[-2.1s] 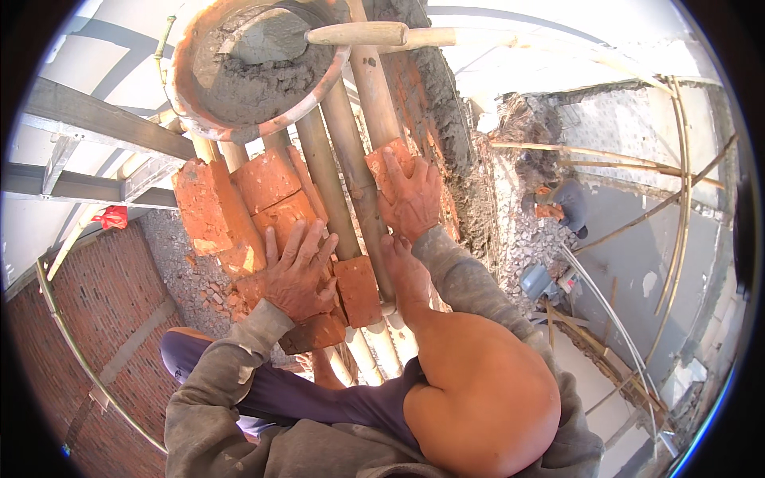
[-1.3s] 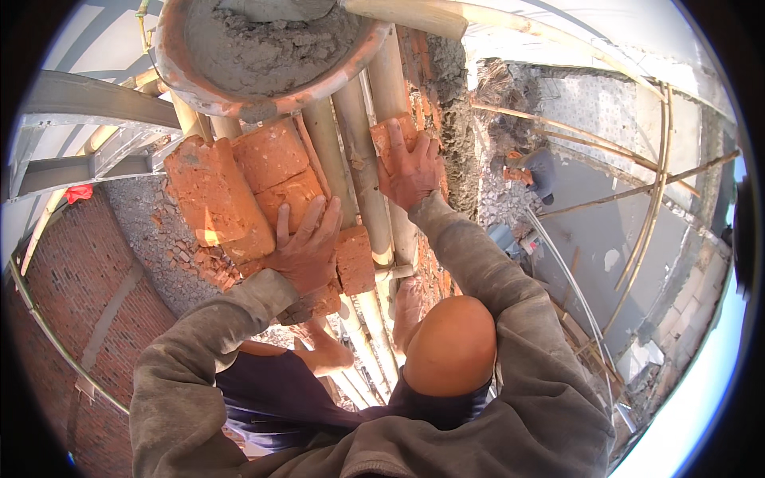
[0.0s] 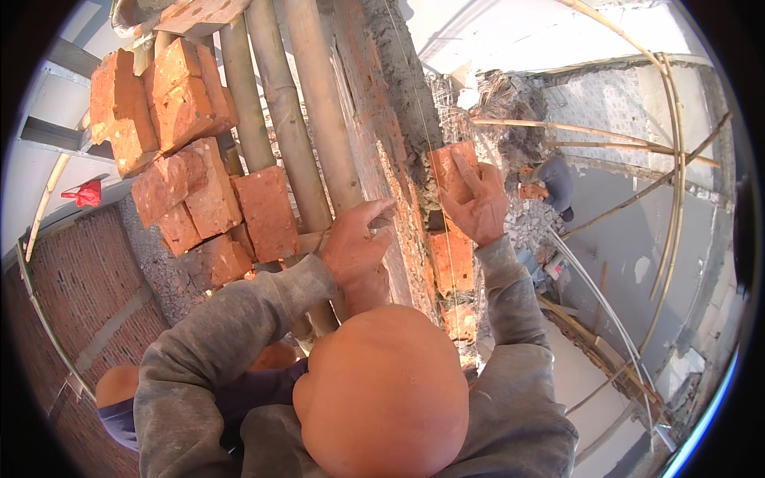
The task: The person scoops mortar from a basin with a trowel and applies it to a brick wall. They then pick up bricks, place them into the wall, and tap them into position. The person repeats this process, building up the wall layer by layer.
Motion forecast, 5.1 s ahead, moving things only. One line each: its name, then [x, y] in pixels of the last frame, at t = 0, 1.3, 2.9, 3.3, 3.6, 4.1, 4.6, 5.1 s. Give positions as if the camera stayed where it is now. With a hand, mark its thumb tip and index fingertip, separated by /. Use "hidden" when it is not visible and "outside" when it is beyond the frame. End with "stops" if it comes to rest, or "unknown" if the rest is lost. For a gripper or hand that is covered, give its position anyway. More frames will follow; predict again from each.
steel trowel with wooden handle: hidden outside [476, 175] [484, 167] [498, 175] [520, 154] [446, 153] [463, 191]
red clay brick: [455, 174] [429, 180] [441, 181] stops
right hand: [444, 192]/[457, 153] outside [468, 237]/[487, 213] [485, 228]/[493, 212] [489, 232]/[489, 225] [500, 211]/[494, 208] [450, 183]/[450, 192] [472, 221]/[468, 238]

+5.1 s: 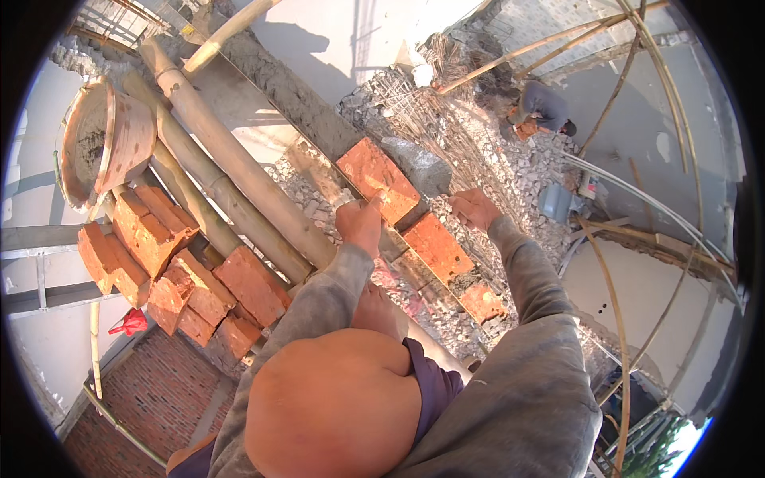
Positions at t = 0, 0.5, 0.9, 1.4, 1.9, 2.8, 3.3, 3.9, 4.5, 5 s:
steel trowel with wooden handle: [428, 174] [439, 207] [475, 171] [434, 123] [435, 137] [432, 198] [345, 203] [355, 216] [400, 226] [390, 257]
left hand: [381, 194]/[380, 208] [367, 200]/[366, 206] [367, 204]/[373, 204] [364, 189]/[355, 187] [347, 175]/[337, 172] [313, 200]/[302, 178] [366, 147]/[390, 127] [366, 169]/[384, 152] [321, 185]/[319, 171] [378, 227]/[390, 225]
right hand: [450, 198]/[456, 216] [480, 236]/[493, 240] [484, 215]/[495, 223] [451, 181]/[456, 179] [457, 182]/[450, 189] [447, 260]/[450, 259] [353, 232]/[361, 227] [370, 246]/[379, 241] [404, 285]/[405, 282] [406, 296]/[403, 301]

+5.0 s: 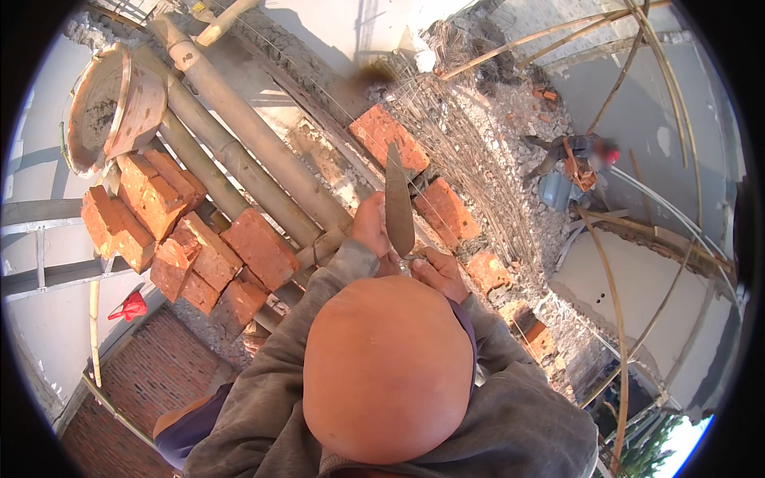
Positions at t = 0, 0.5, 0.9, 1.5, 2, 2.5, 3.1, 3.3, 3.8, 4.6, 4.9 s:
steel trowel with wooden handle: [399, 221] [473, 187] [491, 225] [482, 213] [404, 100] [412, 108] [393, 127] [402, 138] [431, 163] [264, 66] [141, 73]
left hand: [387, 194]/[398, 193] [415, 207]/[417, 193] [402, 199]/[408, 192] [383, 146]/[330, 132] [360, 133]/[357, 133] [369, 137]/[339, 137] [368, 139]/[362, 138] [374, 137]/[370, 137] [365, 139]/[353, 138] [395, 191]/[371, 181] [376, 199]/[356, 183]
right hand: [415, 259]/[411, 266] [503, 234]/[504, 237] [520, 256]/[530, 254] [510, 215]/[519, 210] [437, 150]/[434, 125] [437, 128]/[443, 126] [413, 161]/[413, 147] [422, 175]/[423, 161] [456, 201]/[456, 191] [357, 142]/[326, 118] [180, 83]/[174, 65]

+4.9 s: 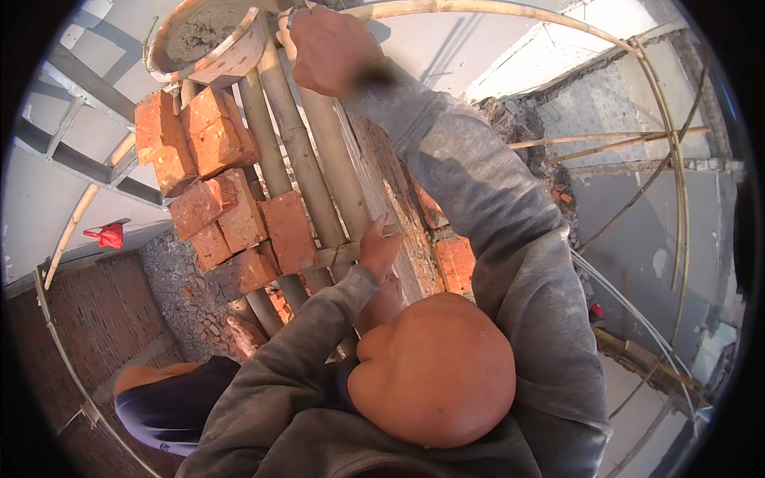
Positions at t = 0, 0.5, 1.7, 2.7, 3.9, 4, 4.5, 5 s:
steel trowel with wooden handle: [285, 22] [518, 156] [448, 67] [375, 121] [458, 31] [451, 57] [413, 92] [300, 221]
red clay brick: [288, 232] [288, 232] [288, 232] [288, 232] [293, 228] [293, 232] [331, 208] [215, 155]
left hand: [401, 232]/[386, 213] [381, 204]/[370, 184] [400, 272]/[401, 253] [411, 284]/[415, 269] [309, 263]/[316, 231] [299, 271]/[316, 232] [295, 196]/[335, 180] [136, 175]/[194, 111]
right hand: [310, 52]/[314, 34] [529, 200]/[535, 205] [486, 106]/[486, 105] [420, 107]/[420, 104] [415, 122]/[428, 120] [407, 152]/[421, 150] [378, 172]/[388, 176] [324, 245]/[333, 234]

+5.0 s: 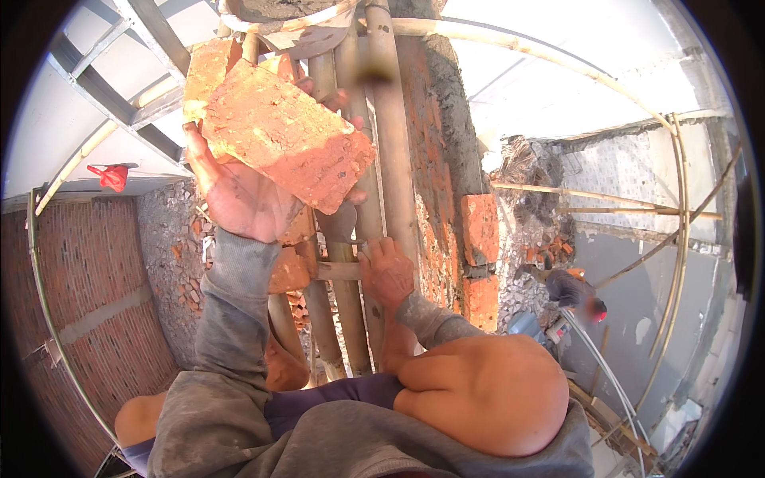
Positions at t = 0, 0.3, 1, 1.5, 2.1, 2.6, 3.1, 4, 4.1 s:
steel trowel with wooden handle: [341, 225] [347, 228] [340, 221] [361, 189] stops
red clay brick: [288, 136] [314, 157] [298, 154] [258, 146] [480, 206] [486, 181] [471, 155] stops
left hand: [188, 133]/[279, 77] [249, 154]/[327, 110] [229, 156]/[295, 99] [194, 147]/[252, 95] [466, 201]/[483, 181] [455, 209]/[439, 187] [450, 187]/[436, 164] [449, 195]/[440, 165] [450, 195]/[440, 165]
right hand: [361, 256]/[372, 246] [363, 253]/[374, 253] [357, 257]/[369, 255] [368, 229]/[382, 229] [486, 233]/[497, 166] [483, 191]/[488, 162] [465, 164]/[473, 135] [458, 161]/[465, 133] [458, 160]/[465, 133]

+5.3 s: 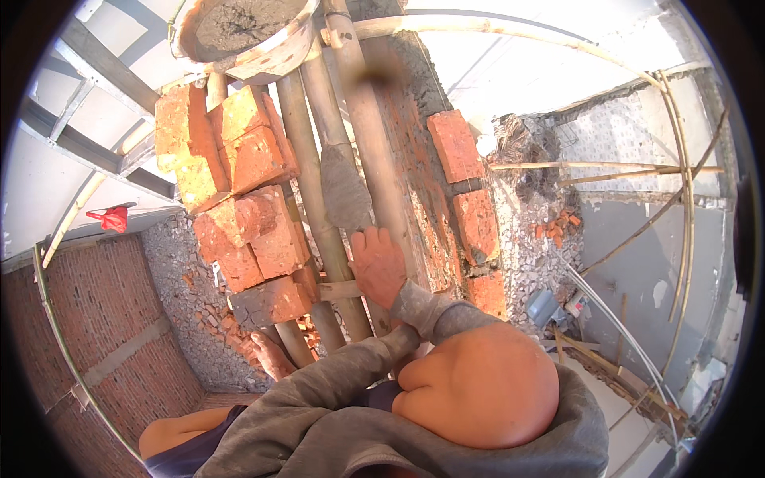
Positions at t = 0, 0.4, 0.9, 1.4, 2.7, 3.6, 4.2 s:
steel trowel with wooden handle: [349, 203] [410, 218] [395, 158] [417, 194] [472, 191] [483, 137] [506, 184]
left hand: [421, 320]/[420, 298] [419, 307]/[420, 297] [422, 300]/[420, 295] [418, 298]/[415, 306] [444, 159]/[423, 128] [458, 162]/[420, 128] [458, 225]/[424, 205]
right hand: [351, 262]/[361, 244] [407, 242]/[411, 228] [401, 194]/[406, 197] [420, 229]/[429, 233] [466, 240]/[453, 246] [499, 192]/[505, 174] [516, 239]/[523, 225]

